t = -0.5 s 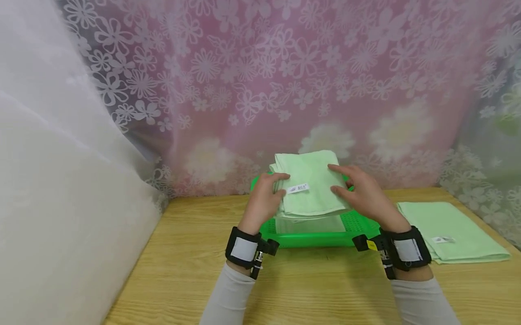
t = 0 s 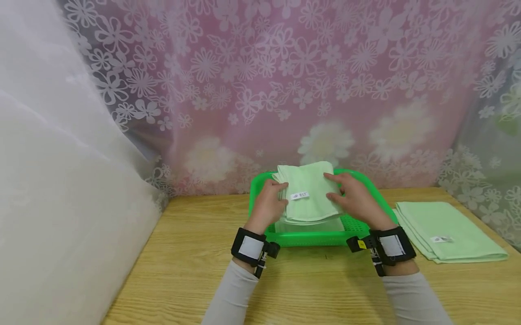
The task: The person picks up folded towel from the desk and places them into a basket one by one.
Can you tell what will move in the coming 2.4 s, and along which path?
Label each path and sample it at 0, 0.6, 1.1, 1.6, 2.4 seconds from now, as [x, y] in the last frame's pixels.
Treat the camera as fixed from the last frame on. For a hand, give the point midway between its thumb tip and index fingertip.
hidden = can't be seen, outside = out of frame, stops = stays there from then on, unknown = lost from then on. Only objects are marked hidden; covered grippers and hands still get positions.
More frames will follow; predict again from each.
folded light green towel: [309, 193] [309, 206] stops
left hand: [292, 191] [290, 207] [287, 210] [285, 217] [290, 213]
right hand: [328, 185] [325, 200] [330, 203] [332, 209] [332, 210]

